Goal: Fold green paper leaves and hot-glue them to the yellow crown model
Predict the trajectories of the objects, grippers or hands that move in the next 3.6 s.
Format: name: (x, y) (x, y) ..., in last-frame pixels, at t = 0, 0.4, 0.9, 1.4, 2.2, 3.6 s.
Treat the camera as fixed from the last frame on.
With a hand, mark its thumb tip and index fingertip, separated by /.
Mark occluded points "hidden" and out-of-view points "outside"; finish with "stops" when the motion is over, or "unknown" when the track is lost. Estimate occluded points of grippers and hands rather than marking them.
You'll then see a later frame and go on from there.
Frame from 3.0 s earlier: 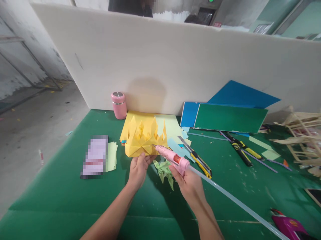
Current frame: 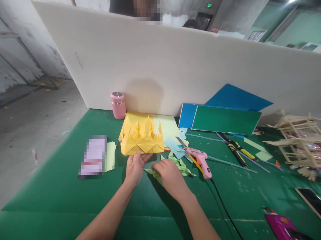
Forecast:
folded green paper leaf: (152, 173) (151, 167) (144, 152) (139, 151) stops
left hand: (142, 148)/(144, 149) (143, 148)/(143, 149) (142, 149)/(140, 148) (142, 153)/(140, 151) (149, 153)/(142, 143) (146, 150)/(140, 152)
right hand: (160, 169)/(154, 173) (163, 164)/(153, 168) (148, 146)/(144, 151) (143, 149)/(143, 153) (144, 150)/(142, 154) (144, 149)/(138, 151)

